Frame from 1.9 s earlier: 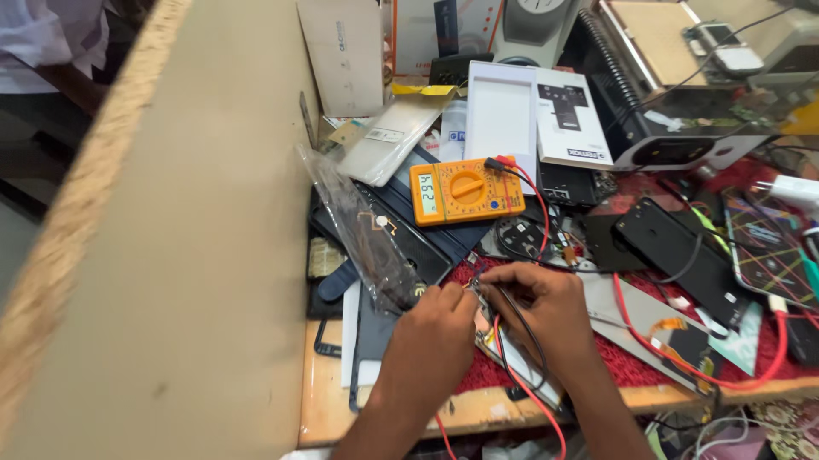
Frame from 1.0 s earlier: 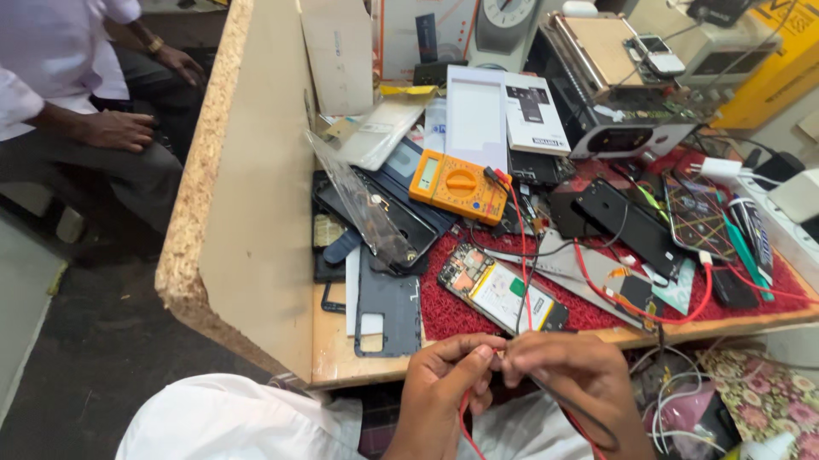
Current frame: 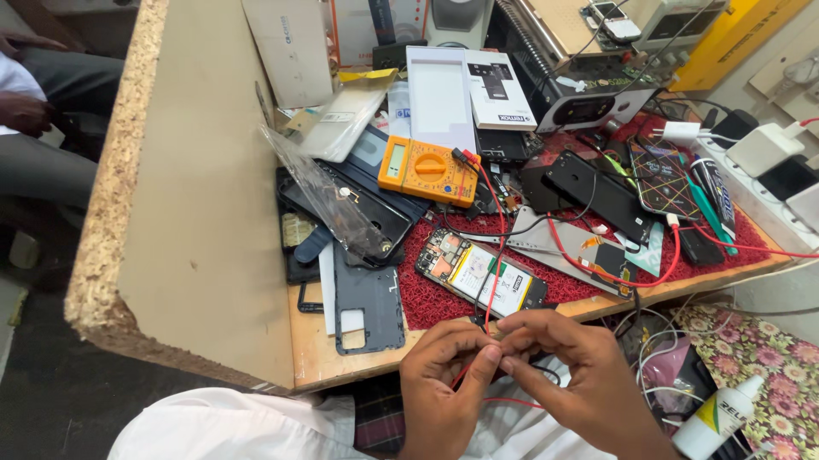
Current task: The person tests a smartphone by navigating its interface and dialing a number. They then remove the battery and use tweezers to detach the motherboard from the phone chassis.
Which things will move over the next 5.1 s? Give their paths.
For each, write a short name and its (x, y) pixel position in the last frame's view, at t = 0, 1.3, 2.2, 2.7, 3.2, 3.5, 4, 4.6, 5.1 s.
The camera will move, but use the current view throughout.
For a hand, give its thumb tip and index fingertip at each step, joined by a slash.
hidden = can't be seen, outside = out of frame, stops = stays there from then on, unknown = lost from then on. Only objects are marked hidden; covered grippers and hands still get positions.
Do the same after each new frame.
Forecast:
black smartphone in rugged case: hidden outside (648, 438) (674, 441) (669, 439) (665, 437) (619, 415) stops
red multimeter probe with lead: (466, 367) (483, 341) stops
black multimeter probe with lead: (525, 360) hidden (484, 295) stops
left hand: (493, 350)/(494, 346) outside (505, 454)/(520, 425) outside/(506, 449) (624, 433)/(635, 430) (595, 382)/(661, 408) (562, 361)/(638, 392) stops
right hand: (510, 367)/(505, 329) outside (605, 440)/(672, 427) (621, 433)/(674, 432) (716, 446)/(736, 414) (636, 438)/(693, 421) outside/(660, 415) outside/(666, 410) outside/(673, 409)

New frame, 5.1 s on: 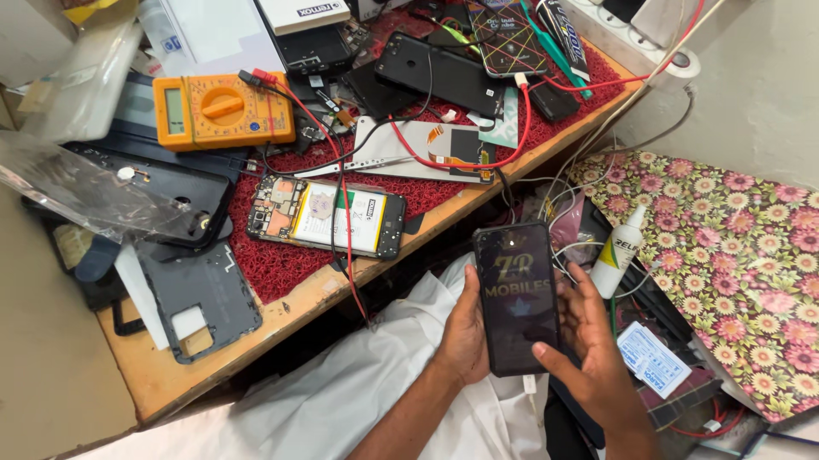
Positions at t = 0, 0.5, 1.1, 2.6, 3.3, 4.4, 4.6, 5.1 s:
black smartphone in rugged case: (517, 299) (519, 300) (511, 295) (430, 265) (423, 276) (405, 279) (397, 282) (351, 348)
left hand: (467, 264)/(541, 265) (467, 268)/(534, 267) (458, 265)/(529, 262) (369, 250)/(453, 205) (367, 251)/(463, 214) (351, 264)/(438, 214) (343, 271)/(423, 216) (300, 333)/(368, 270)
right hand: (535, 345)/(572, 266) (515, 332)/(559, 258) (533, 364)/(559, 274) (487, 332)/(502, 313) (504, 306)/(529, 235) (488, 334)/(503, 316) (490, 335)/(508, 298) (438, 343)/(430, 270)

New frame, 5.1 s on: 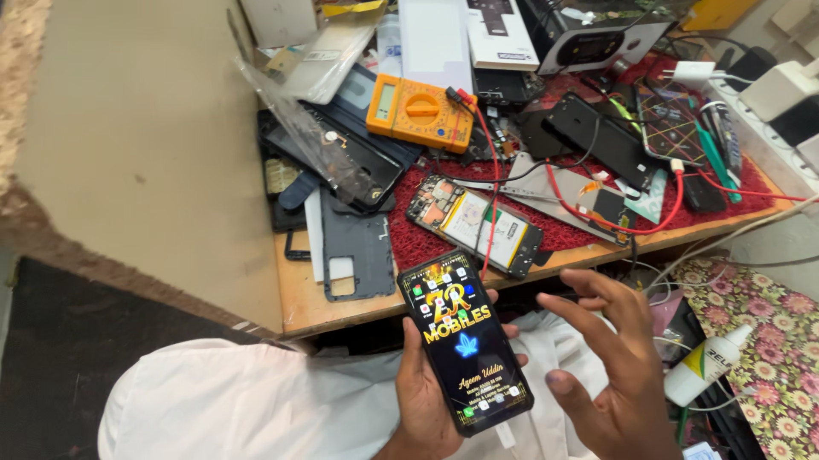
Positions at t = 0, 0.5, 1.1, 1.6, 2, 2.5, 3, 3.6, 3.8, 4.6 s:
black smartphone in rugged case: (465, 342) (437, 324) (442, 328) (447, 329) (452, 334) stops
left hand: (401, 316)/(475, 284) (373, 297)/(460, 275) (376, 303)/(470, 285) (387, 309)/(464, 294) (398, 314)/(458, 301) (393, 308)/(484, 292) (399, 315)/(470, 299) (394, 312)/(469, 291) stops
right hand: (546, 369)/(547, 302) outside/(485, 394) (503, 436)/(473, 367) (480, 364)/(461, 309) (439, 308)/(432, 259) (534, 280)/(548, 276) (493, 318)/(484, 294) (476, 360)/(463, 329) (486, 362)/(473, 326) (501, 359)/(471, 328)

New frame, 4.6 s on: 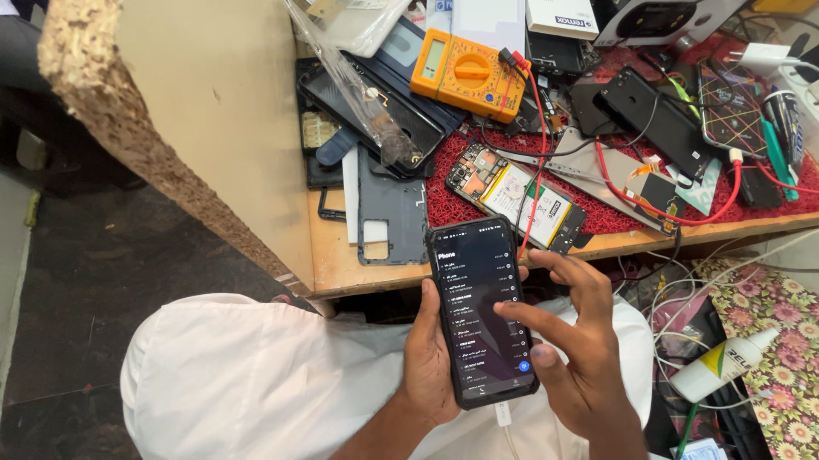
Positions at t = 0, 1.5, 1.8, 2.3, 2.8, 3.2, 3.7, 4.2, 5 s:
black smartphone in rugged case: (482, 312) (482, 313) (482, 312) (482, 312) (483, 311) (484, 314) (485, 315) (486, 316) (508, 304)
left hand: (423, 279)/(499, 265) (420, 279)/(499, 263) (420, 276)/(510, 267) (421, 275)/(512, 267) (422, 277)/(501, 258) (422, 276)/(515, 270) (423, 280)/(505, 267) (425, 281)/(503, 264) (439, 255)/(555, 258)
right hand: (534, 338)/(501, 305) (550, 338)/(503, 308) (554, 355)/(501, 329) (564, 358)/(505, 323) (561, 349)/(505, 314) (571, 368)/(508, 333) (564, 350)/(505, 323) (564, 345)/(508, 313) (676, 410)/(564, 347)

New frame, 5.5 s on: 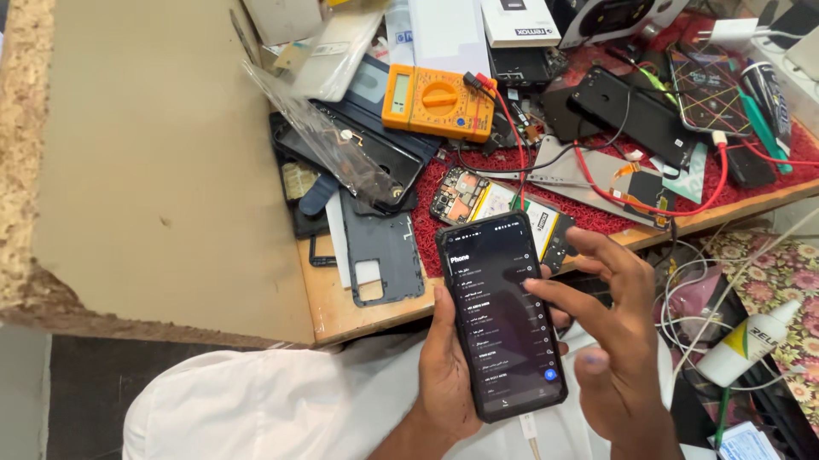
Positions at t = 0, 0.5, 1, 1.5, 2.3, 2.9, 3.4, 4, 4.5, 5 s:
left hand: (433, 284)/(531, 272) (444, 286)/(521, 273) (440, 290)/(524, 266) (442, 291)/(532, 271) (444, 292)/(533, 272) (442, 291)/(538, 273) (444, 285)/(526, 264) (445, 287)/(532, 270) (440, 289)/(519, 266) (427, 287)/(506, 259)
right hand: (590, 342)/(535, 284) (577, 332)/(532, 276) (579, 352)/(532, 288) (584, 358)/(531, 292) (572, 360)/(525, 297) (605, 357)/(553, 297) (588, 346)/(533, 324) (636, 321)/(565, 313) unknown

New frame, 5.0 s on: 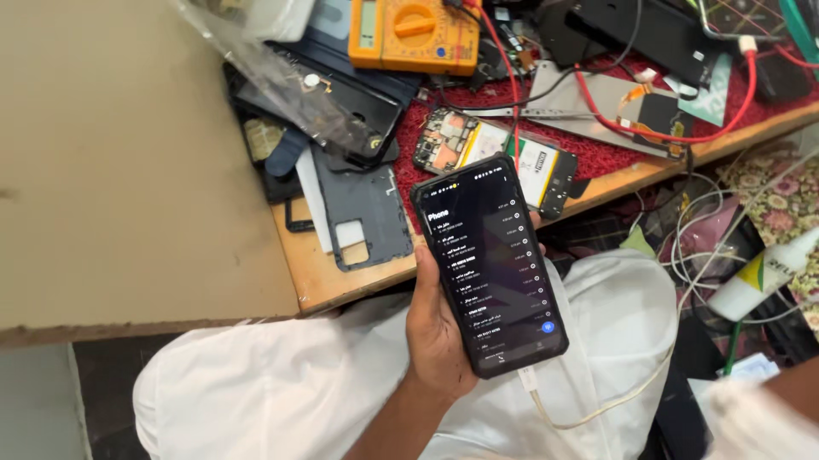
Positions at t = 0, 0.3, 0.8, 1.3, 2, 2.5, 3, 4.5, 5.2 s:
black smartphone in rugged case: (489, 266) (487, 253) (514, 274) (610, 258) (604, 262) (589, 263) (582, 262) (592, 274) (584, 274)
left hand: (417, 244)/(502, 207) (421, 236)/(506, 214) (448, 254)/(497, 227) (389, 283)/(441, 339) (356, 261)/(435, 343) (346, 281)/(429, 360) (358, 281)/(450, 356) (559, 255)/(557, 192) (568, 235)/(553, 188)

